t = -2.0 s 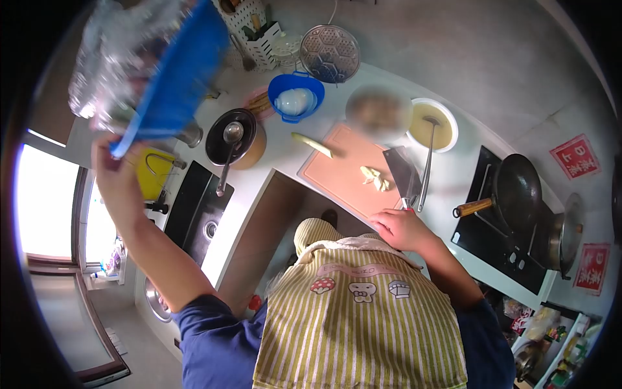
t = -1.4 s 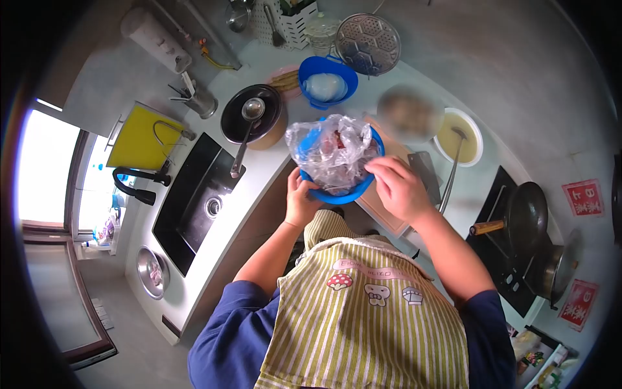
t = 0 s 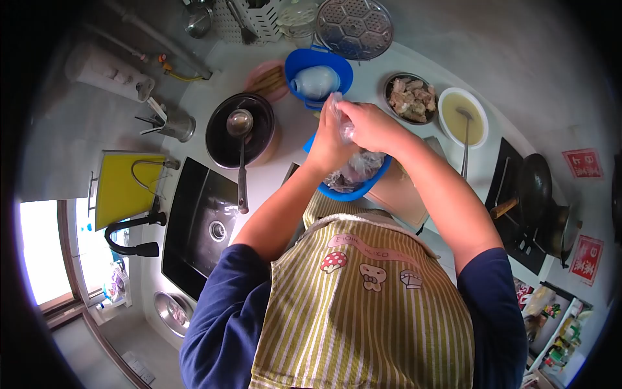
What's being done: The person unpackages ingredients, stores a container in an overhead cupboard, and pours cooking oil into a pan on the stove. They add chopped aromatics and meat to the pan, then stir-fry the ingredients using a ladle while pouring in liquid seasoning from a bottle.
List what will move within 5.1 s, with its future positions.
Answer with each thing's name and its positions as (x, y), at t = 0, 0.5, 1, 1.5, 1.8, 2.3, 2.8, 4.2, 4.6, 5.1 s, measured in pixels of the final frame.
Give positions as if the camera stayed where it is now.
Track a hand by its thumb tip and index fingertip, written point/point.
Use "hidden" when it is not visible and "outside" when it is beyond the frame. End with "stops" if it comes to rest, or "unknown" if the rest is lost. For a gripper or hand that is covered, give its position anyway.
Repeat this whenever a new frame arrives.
blue plastic basket with spice bags: (350, 170) (350, 170) (349, 160) (352, 157) (354, 155) (356, 163) (376, 185) (364, 155) stops
large plastic bag of dried chilies: (345, 141) (347, 141) (314, 124) (311, 189) (302, 168) (305, 131) (280, 113) stops
small clear bag of bay leaves: hidden hidden (344, 162) (343, 164) (344, 161) (352, 167) (368, 189) (318, 114) (330, 116) (364, 142)
small clear bag of pale dried spices: hidden hidden hidden hidden hidden (369, 151) (387, 172) (374, 147) (369, 144) hidden
left hand: (361, 136)/(337, 97) (338, 114)/(340, 104) (305, 84)/(305, 68) (317, 153)/(324, 133) (290, 134)/(289, 115) (288, 96)/(286, 81) (322, 136)/(330, 131) (306, 108)/(305, 105) (320, 113)/(320, 111) (345, 132)/(350, 122)
right hand: (352, 131)/(340, 112) (371, 150)/(376, 123) (372, 161)/(365, 154) (367, 159)/(357, 147) (368, 157)/(358, 147) (387, 155)/(395, 149) (409, 176)/(411, 171) (394, 146)/(392, 140) (385, 159)/(376, 146) (434, 264)/(426, 262)

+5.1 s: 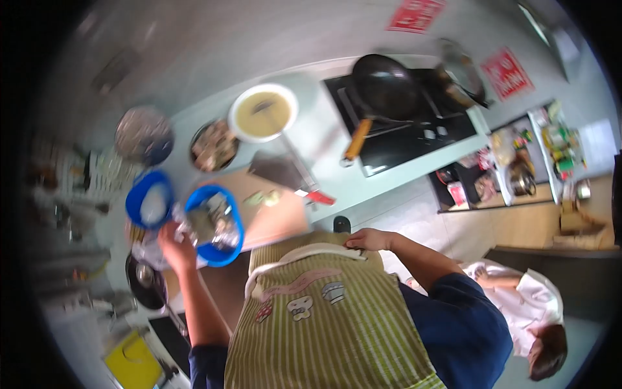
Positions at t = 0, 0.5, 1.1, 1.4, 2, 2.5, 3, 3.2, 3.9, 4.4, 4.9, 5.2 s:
black wok with wooden handle: (385, 88) (385, 88) (386, 92) (407, 93) (388, 91) stops
cooking oil bottle with green handle: hidden (556, 136) (556, 136) (556, 136) (557, 140) (549, 155) (416, 88) (380, 78) (368, 74) (367, 71) (364, 67) (361, 66)
green bottle cap: hidden hidden hidden (569, 133) (563, 131) (566, 145) (518, 140) (494, 153) (501, 148) stops
left hand: (180, 234)/(176, 225) (354, 165)/(339, 141) (416, 177)/(400, 178) (457, 154)/(438, 144) (560, 138)/(555, 129) (553, 155)/(549, 146) (435, 107)/(429, 102) (399, 94)/(397, 87) (392, 86)/(387, 83) (390, 84)/(385, 79) (388, 81)/(383, 77) (385, 80)/(381, 75)
right hand: (347, 243)/(343, 245) (443, 190)/(442, 190) (476, 202)/(474, 201) (511, 188)/(508, 185) (565, 126)/(566, 131) (569, 149)/(570, 144) (525, 148)/(519, 131) (499, 155)/(491, 146) (508, 149)/(494, 144) (509, 148)/(495, 143) (508, 147)/(495, 142) (503, 149)/(495, 142)

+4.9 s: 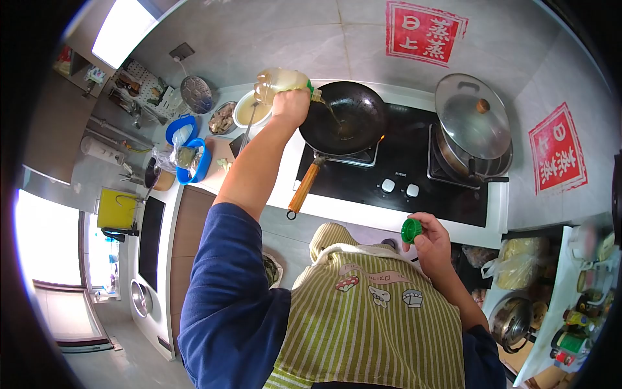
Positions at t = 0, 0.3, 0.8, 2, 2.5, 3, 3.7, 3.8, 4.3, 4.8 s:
black wok with wooden handle: (343, 119) (343, 119) (343, 119) (343, 119) (343, 119) (343, 119) (324, 131) (327, 132) (338, 148) (340, 119)
cooking oil bottle with green handle: (284, 87) (281, 85) (298, 91) (578, 303) (585, 297) stops
left hand: (300, 101)/(302, 97) (298, 100)/(300, 95) (296, 93)/(286, 82) (584, 309)/(590, 296) (538, 311)/(555, 291) (287, 211)/(303, 217) (293, 222)/(293, 221) (295, 221)/(295, 220) (297, 227)/(297, 228) (331, 201)/(329, 200)
right hand: (417, 237)/(409, 220) (412, 237)/(407, 219) (404, 237)/(402, 217) unknown

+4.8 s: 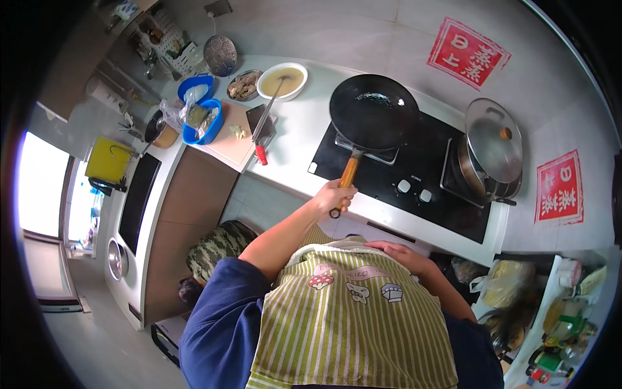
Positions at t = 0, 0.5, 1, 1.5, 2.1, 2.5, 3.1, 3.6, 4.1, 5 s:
small clear bag of bay leaves: (195, 116) (195, 116) (195, 116) (203, 119) (194, 117) (194, 118) (191, 115) (180, 113) (180, 158) (170, 158)
small clear bag of pale dried spices: hidden hidden (213, 119) (213, 119) (213, 119) (213, 119) (213, 119) (213, 119) (209, 122) (174, 147)
left hand: (355, 189)/(352, 188) (351, 177)/(356, 189) (178, 129)/(178, 125) (190, 119)/(191, 121) (183, 118)/(180, 117) (180, 119)/(177, 118) (179, 117)/(177, 116) (168, 114)/(163, 112) (173, 138)/(175, 139) (166, 142)/(168, 146)
right hand: (383, 247)/(366, 247) (339, 234)/(330, 241) (229, 184)/(234, 188) (196, 111)/(201, 116) (188, 111)/(188, 108) (189, 110)/(193, 110) (226, 109)/(228, 109) (203, 117)/(208, 114) (207, 114)/(207, 112) (166, 145)/(171, 143)

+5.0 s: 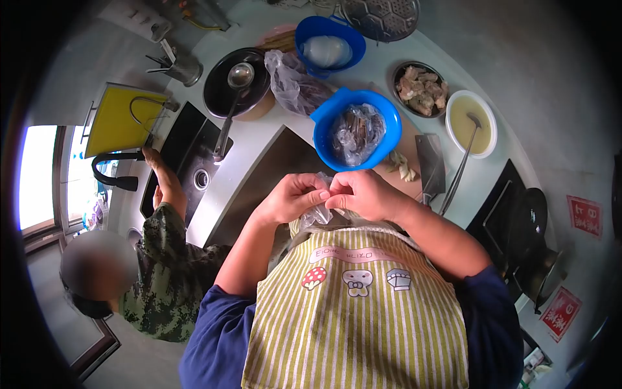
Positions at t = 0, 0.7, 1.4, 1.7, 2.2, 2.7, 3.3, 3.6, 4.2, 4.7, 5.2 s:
small clear bag of bay leaves: (317, 212) (337, 222) (342, 225) (346, 226) (348, 226) (343, 226) (370, 263) (371, 247) (366, 219) (389, 151) (341, 145)
small clear bag of pale dried spices: (324, 190) (323, 185) (323, 189) (335, 195) (353, 206) (346, 204) (379, 234) (361, 223) (379, 206) (402, 131) (357, 119)
left hand: (327, 195)/(327, 200) (340, 196)/(335, 200) (342, 198)/(340, 202) (345, 206)/(344, 212) (346, 207)/(345, 212) (342, 201)/(341, 208) (372, 234)/(377, 233) (358, 224)/(366, 215) (368, 197)/(378, 200) (346, 124)/(342, 122) (284, 88)/(288, 59)
right hand: (328, 204)/(336, 199) (350, 187)/(346, 184) (341, 197)/(343, 195) (353, 203)/(353, 200) (370, 217)/(366, 209) (418, 183)/(421, 187) (495, 266)/(498, 269) (504, 283)/(515, 269) (383, 212)/(372, 182) (415, 135)/(413, 124) (351, 164)/(345, 137)

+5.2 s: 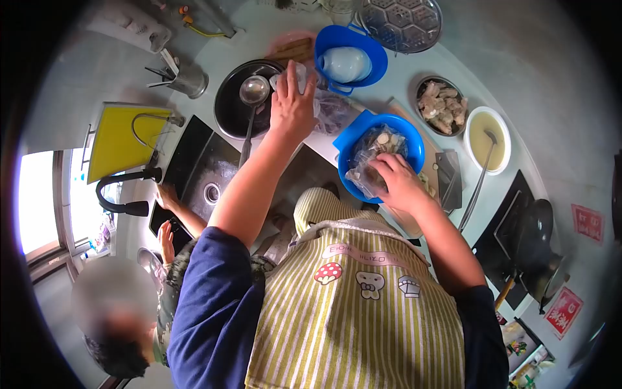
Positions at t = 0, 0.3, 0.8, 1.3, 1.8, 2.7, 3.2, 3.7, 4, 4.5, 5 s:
blue plastic basket with spice bags: (380, 156) (380, 156) (380, 156) (365, 134) hidden hidden hidden hidden hidden hidden hidden
large plastic bag of dried chilies: (326, 107) (327, 108) (363, 161) (329, 128) hidden hidden hidden hidden hidden hidden hidden
chopped scallion pieces: (423, 186) (423, 186) (423, 186) (423, 186) (423, 186) (423, 186) (423, 186) (425, 186) (425, 171) (420, 162) (510, 224)
left hand: (308, 109)/(313, 77) (314, 78)/(313, 75) (335, 148)/(327, 128) (296, 152)/(300, 156) unknown
right hand: (379, 190)/(373, 162) (382, 189)/(393, 142) (377, 160)/(375, 147) (366, 211)/(356, 188) unknown

